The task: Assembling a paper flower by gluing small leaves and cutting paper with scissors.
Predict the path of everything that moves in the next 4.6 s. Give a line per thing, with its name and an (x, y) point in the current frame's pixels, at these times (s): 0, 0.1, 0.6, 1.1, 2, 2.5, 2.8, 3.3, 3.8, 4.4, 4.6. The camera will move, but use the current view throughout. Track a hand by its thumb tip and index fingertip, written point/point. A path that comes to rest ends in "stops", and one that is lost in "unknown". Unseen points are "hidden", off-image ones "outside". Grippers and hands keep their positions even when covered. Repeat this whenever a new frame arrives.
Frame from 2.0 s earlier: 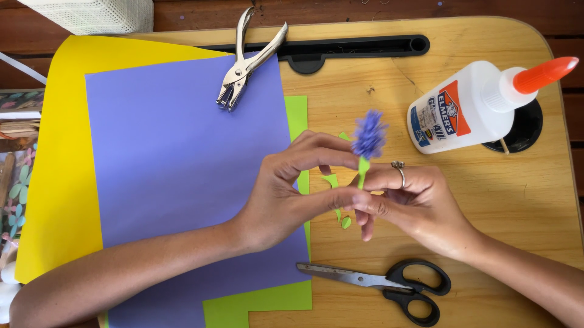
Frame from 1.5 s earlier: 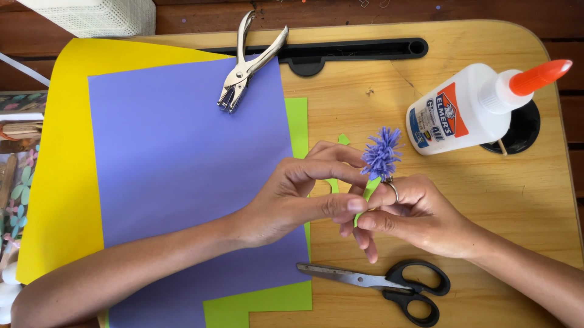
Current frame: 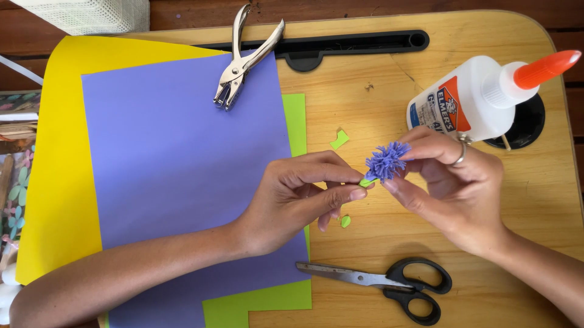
purple paper flower with green stem: (380, 169) (383, 172) (380, 169) (386, 179) (394, 190) (389, 191) (390, 201) (388, 178) (376, 185) (399, 232) (403, 238)
left hand: (357, 195)/(366, 190) (357, 199)/(368, 181) (362, 205)/(373, 188) (362, 201)/(367, 200) (363, 212)/(374, 199) (365, 213)/(371, 200) (362, 216)/(370, 202) (363, 203)/(377, 191) (357, 199)/(360, 195) (366, 232)/(383, 219) (365, 234)/(385, 215)
right hand: (389, 184)/(397, 161) (387, 187)/(398, 162) (381, 188)/(397, 172) (379, 202)/(398, 183) (384, 203)/(409, 198) (388, 197)/(390, 201) (386, 207)/(393, 208) (380, 196)/(393, 191) (369, 208)/(377, 202) (399, 247)/(384, 256) (393, 248)/(384, 262)

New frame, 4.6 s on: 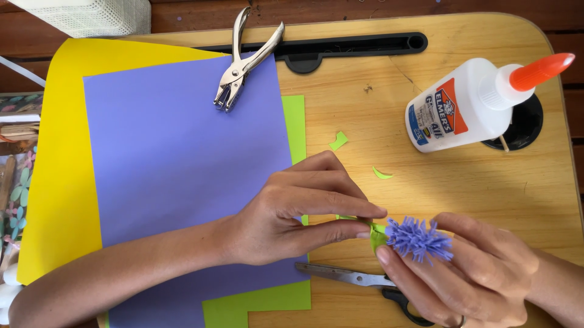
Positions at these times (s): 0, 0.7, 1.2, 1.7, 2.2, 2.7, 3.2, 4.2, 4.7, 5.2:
purple paper flower with green stem: (401, 236) (405, 259) (404, 214) (403, 211) (400, 212) (397, 205) (395, 203) (392, 199) (392, 200) (374, 176)
left hand: (364, 232)/(384, 213) (356, 241)/(379, 225) (364, 214)/(370, 192) (366, 209)/(365, 199) (363, 208)/(367, 200) (364, 205)/(370, 195) (366, 203)/(369, 190) (364, 196)/(366, 189) (362, 205)/(368, 193) (354, 190)/(358, 179)
right hand: (392, 246)/(383, 260) (400, 237)/(408, 212) (389, 226)/(390, 203) (420, 226)/(392, 200) (399, 216)/(384, 198) (388, 203)/(374, 193) (392, 190)/(377, 195) (391, 190)/(376, 193) (394, 187)/(381, 199) (355, 213)/(350, 192)

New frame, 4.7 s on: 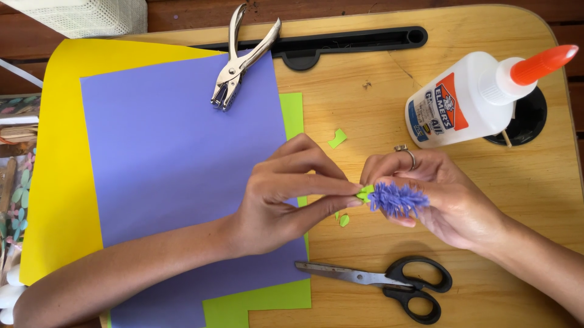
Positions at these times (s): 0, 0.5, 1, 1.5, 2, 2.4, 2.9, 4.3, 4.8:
purple paper flower with green stem: (385, 197) (367, 172) (370, 154) (372, 158) (369, 170) (364, 174) (391, 114) (403, 74) (395, 118)
left hand: (355, 202)/(360, 190) (346, 187)/(350, 176) (343, 183)/(354, 165) (346, 187)/(353, 193) (349, 197)/(354, 196) (344, 188)/(358, 177) (322, 139)/(330, 137) (315, 106)/(315, 106) (214, 143)/(223, 149)
right hand: (388, 184)/(376, 195) (349, 210)/(345, 189) (354, 204)/(353, 190) (355, 208)/(351, 209) (354, 211)/(341, 210) (353, 197)/(347, 187) (376, 170)/(370, 162) (392, 117)/(395, 110) (409, 151)/(410, 143)

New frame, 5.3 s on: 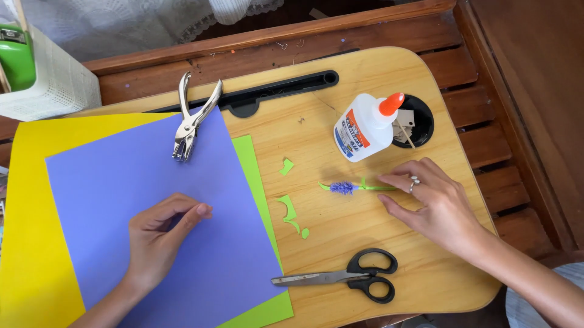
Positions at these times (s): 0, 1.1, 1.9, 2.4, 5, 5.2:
purple paper flower with green stem: (354, 188) (364, 58) (338, 57) (337, 57) (341, 75) (341, 75)
left hand: (202, 208)/(209, 216) (270, 216)/(274, 216) (269, 213)/(272, 213) (272, 212)/(274, 210) (233, 309)/(240, 262) (207, 286)/(199, 242)
right hand: (380, 198)/(378, 177) (358, 75)/(359, 71) (347, 82)/(350, 78) (346, 84)/(349, 77) (480, 229)/(478, 214) (428, 289)/(416, 253)

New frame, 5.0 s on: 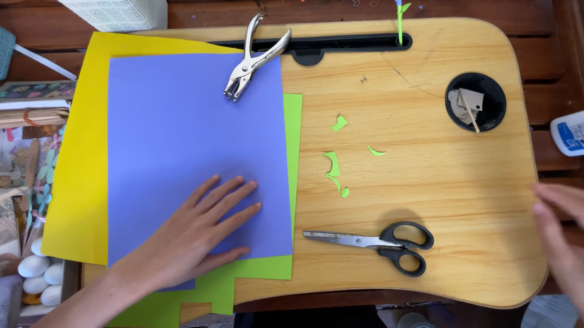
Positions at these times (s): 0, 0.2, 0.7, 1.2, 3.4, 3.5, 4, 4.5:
black-handled scissors: (378, 243) (378, 243) (377, 243) (348, 255) (466, 19) (453, 58) (348, 150) (341, 152)
purple paper sheet: (197, 162) (197, 162) (195, 164) (162, 154) (155, 148) stops
yellow paper sheet: (84, 153) (84, 153) (79, 111) (89, 61) (80, 140) stops
lime green paper sheet: (224, 278) (224, 278) (224, 278) (224, 278) (98, 78) (160, 126) (227, 141) (241, 147)
left hand: (250, 252)/(262, 207) (225, 226)/(222, 182) (145, 189)/(96, 133) (107, 141)/(106, 109) outside outside (115, 133)/(135, 145) (167, 170)/(167, 164)
right hand: (524, 206)/(524, 192) (455, 260)/(451, 221) (406, 261)/(398, 233) (371, 254)/(361, 237) (499, 22)/(420, 41) (463, 65)/(413, 86) (343, 183)/(332, 176) (342, 184)/(331, 180)

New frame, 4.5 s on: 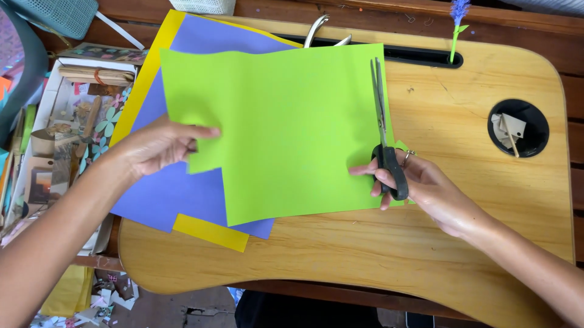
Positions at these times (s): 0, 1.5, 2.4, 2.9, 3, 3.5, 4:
black-handled scissors: (383, 146) (436, 263) (440, 253) (447, 254) (449, 254) (449, 254) (442, 255)
lime green paper sheet: (287, 128) (491, 96) (468, 96) (467, 98) stops
left hand: (213, 139)/(212, 134) (418, 100)/(426, 42) (402, 105)/(400, 56) (401, 103)/(404, 63) (399, 101)/(399, 53) (398, 104)/(390, 79) (396, 102)/(375, 91)
right hand: (380, 176)/(367, 172) outside/(402, 259) (445, 308)/(406, 256) (453, 310)/(414, 260) (454, 310)/(416, 261) (451, 311)/(417, 259) (446, 310)/(410, 256)

